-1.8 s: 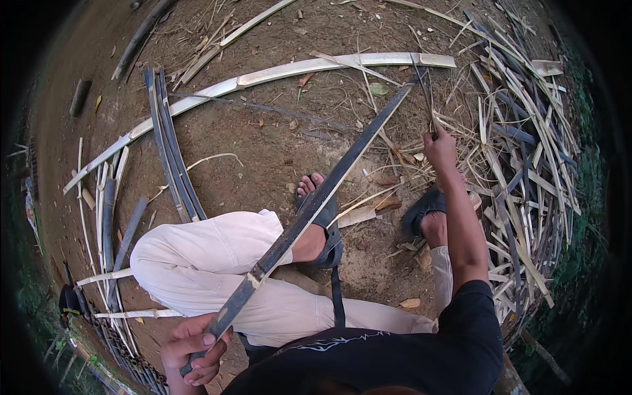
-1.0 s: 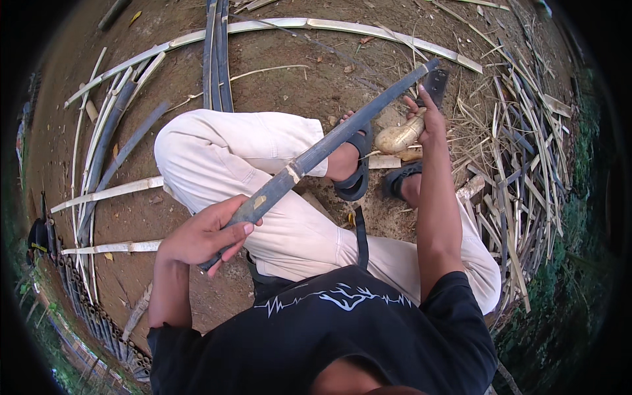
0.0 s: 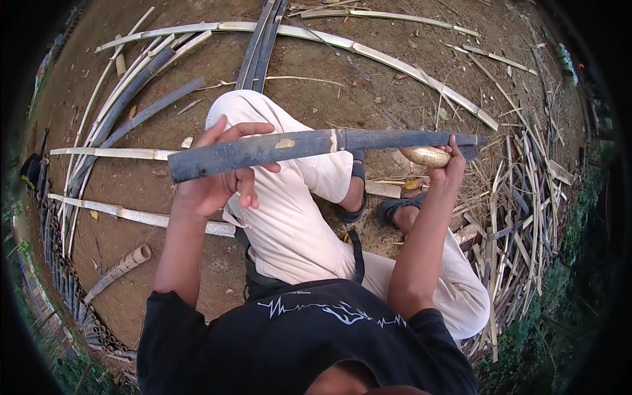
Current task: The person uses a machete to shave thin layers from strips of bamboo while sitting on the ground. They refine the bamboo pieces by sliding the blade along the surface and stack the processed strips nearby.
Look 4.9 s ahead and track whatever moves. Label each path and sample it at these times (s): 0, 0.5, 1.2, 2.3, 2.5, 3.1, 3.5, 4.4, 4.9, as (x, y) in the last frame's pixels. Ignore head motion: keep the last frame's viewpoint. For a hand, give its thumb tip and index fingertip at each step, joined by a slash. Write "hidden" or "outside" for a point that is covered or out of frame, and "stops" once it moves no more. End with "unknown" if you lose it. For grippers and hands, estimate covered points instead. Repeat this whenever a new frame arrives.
dark-skinned bamboo strip: (331, 141) (389, 62) (360, 3) (318, 201) (337, 198) (312, 198) (315, 191) stops
machete with wooden handle: (449, 153) (432, 161) (372, 193) (388, 188) (388, 188) (390, 180) (405, 171) (423, 169) (400, 175)
left hand: (217, 116)/(277, 137) (386, 83)/(392, 80) unknown
right hand: (453, 137)/(450, 142) (433, 134)/(427, 136) (366, 191)/(369, 197) (391, 212)/(398, 187) (390, 212)/(397, 188) (399, 205)/(402, 180) (410, 196)/(411, 171) (421, 195)/(423, 173) (414, 196)/(417, 175)

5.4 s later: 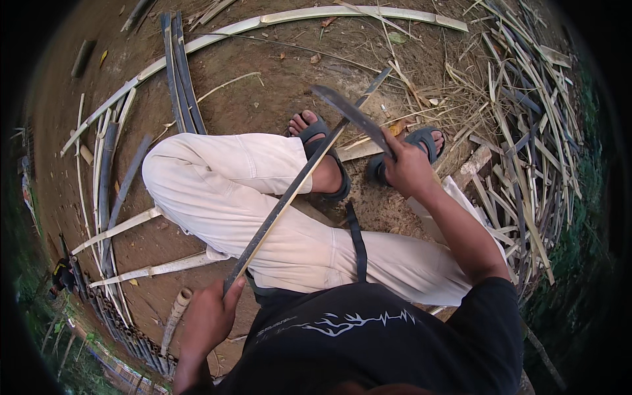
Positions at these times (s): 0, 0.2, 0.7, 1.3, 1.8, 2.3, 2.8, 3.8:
dark-skinned bamboo strip: (283, 202) (288, 200) (295, 204) (301, 200) (304, 201) (301, 199) (307, 191) (304, 206)
machete with wooden handle: (371, 129) (344, 161) (392, 112) (369, 143) (385, 116) (382, 111) (392, 89) (349, 181)
left hand: (239, 283)/(225, 301) (245, 283)/(236, 305) (249, 284)/(242, 310) (254, 285)/(248, 316) (256, 283)/(249, 316) (255, 279)/(248, 314) (253, 276)/(248, 310) (259, 279)/(257, 316)
right hand: (382, 165)/(378, 131) (372, 177)/(360, 144) (401, 142)/(396, 113) (391, 157)/(380, 130) (400, 141)/(394, 116) (402, 127)/(394, 106) (411, 107)/(404, 90) (388, 178)/(366, 152)

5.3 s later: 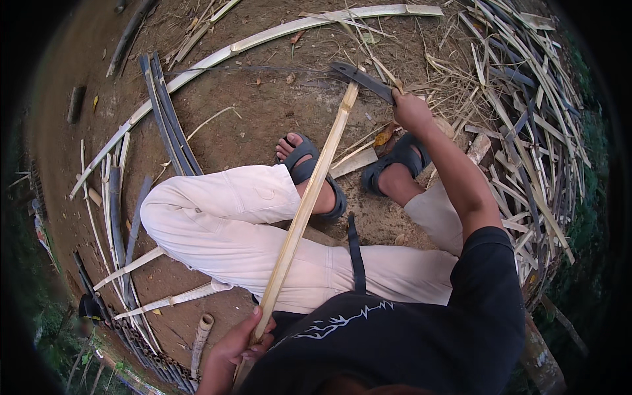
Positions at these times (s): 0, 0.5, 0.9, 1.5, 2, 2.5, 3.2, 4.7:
machete with wooden handle: (381, 91) (353, 124) (364, 132) (373, 117) (373, 106) (364, 121) (387, 99) (352, 142)
left hand: (258, 305)/(268, 331) (258, 304)/(269, 333) (262, 299)/(273, 330) (265, 298)/(276, 331) (263, 299)/(277, 334) (261, 302)/(274, 339) (260, 300)/(273, 335) (269, 292)/(273, 325)
right hand: (399, 109)/(392, 91) (379, 141)/(369, 121) (388, 152)/(381, 132) (393, 138)/(387, 119) (394, 127)/(387, 110) (390, 130)/(378, 107) (402, 115)/(396, 98) (381, 157)/(368, 132)

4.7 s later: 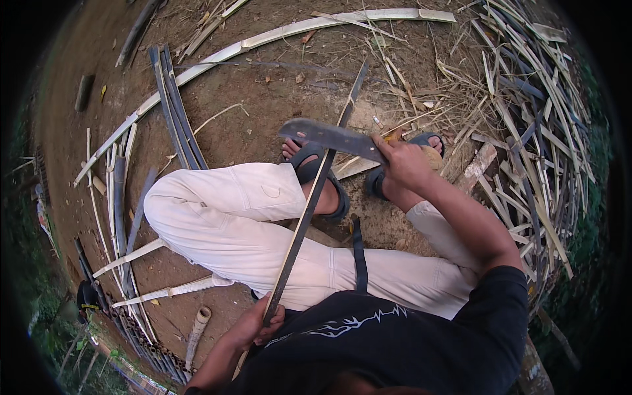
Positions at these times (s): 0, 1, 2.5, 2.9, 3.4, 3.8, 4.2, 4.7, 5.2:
dark-skinned bamboo strip: (307, 216) (310, 211) (300, 209) (302, 208) (301, 203) (285, 195) (171, 103) (168, 118) (288, 205)
machete with wooden handle: (359, 145) (377, 91) (355, 118) (365, 103) (393, 76) (422, 106) (420, 119) stops
left hand: (269, 290)/(271, 322) (268, 291)/(271, 321) (257, 291)/(260, 324) (257, 290)/(260, 325) (254, 289)/(257, 322) (255, 277)/(266, 304) (175, 127)/(217, 147) (85, 204)/(36, 240) (213, 310)/(207, 308)
right hand: (387, 161)/(376, 136) (396, 109)/(388, 95) (383, 128)/(375, 108) (390, 113)/(385, 98) (408, 96)/(408, 90) (423, 122)/(433, 103) (275, 182)/(260, 185) (390, 111)/(392, 109) (386, 73)/(404, 74)

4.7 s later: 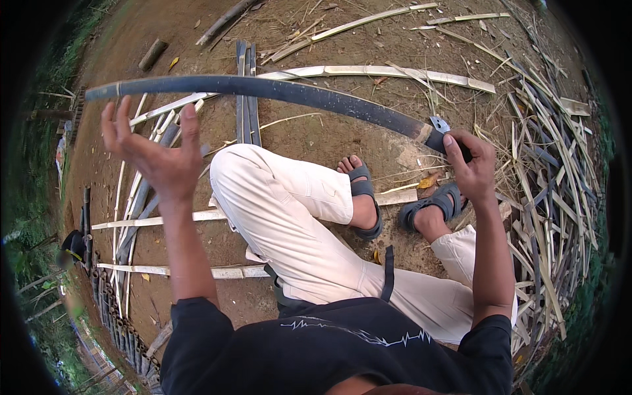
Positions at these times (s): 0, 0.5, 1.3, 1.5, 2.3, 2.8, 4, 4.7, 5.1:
dark-skinned bamboo strip: (281, 91) (353, 195) (357, 193) (354, 187) (348, 178) (355, 187) (354, 202) stops
machete with wooden handle: (444, 132) (444, 132) (444, 132) (444, 132) (455, 155) (447, 153) (388, 166) (412, 148) (415, 144)
left hand: (194, 106)/(124, 96) (233, 284)/(223, 283) (343, 202)/(332, 239) (358, 176)/(351, 214) (345, 185)/(346, 206) (337, 214)/(341, 228) (340, 231)/(342, 241) (320, 254)/(321, 266) (315, 259)/(315, 271)
right hand: (446, 138)/(446, 140) (444, 117)/(454, 122) (440, 165)/(448, 163) (370, 207)/(363, 221) (450, 172)/(458, 163) (449, 179)/(460, 157) (418, 197)/(404, 167) (431, 180)/(419, 152) (437, 165)/(426, 141)

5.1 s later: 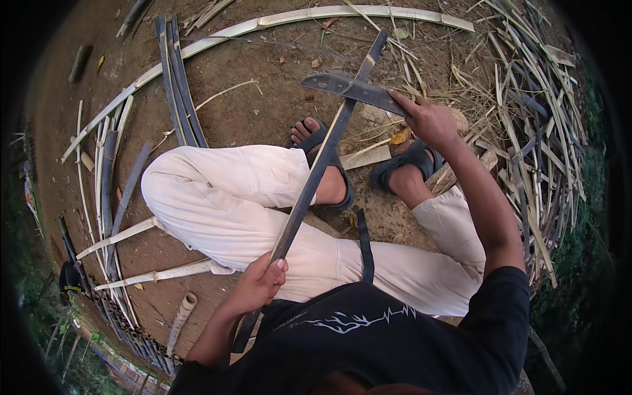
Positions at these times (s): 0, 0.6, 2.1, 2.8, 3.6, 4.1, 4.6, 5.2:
machete with wooden handle: (380, 99) (385, 83) (372, 135) (349, 174) (366, 134) (365, 127) (368, 118) (369, 126)
left hand: (282, 261)/(285, 272) (286, 269)/(286, 279) (271, 259)/(280, 278) (279, 263)/(282, 289) (284, 265)/(274, 288) (287, 268)/(276, 295) stops
right hand: (409, 119)/(393, 91) (413, 102)/(400, 77) (399, 163)/(388, 132) (384, 181)/(366, 158) (396, 161)/(382, 132) (398, 136)/(378, 117) (397, 137)/(386, 110) (403, 125)/(391, 104)

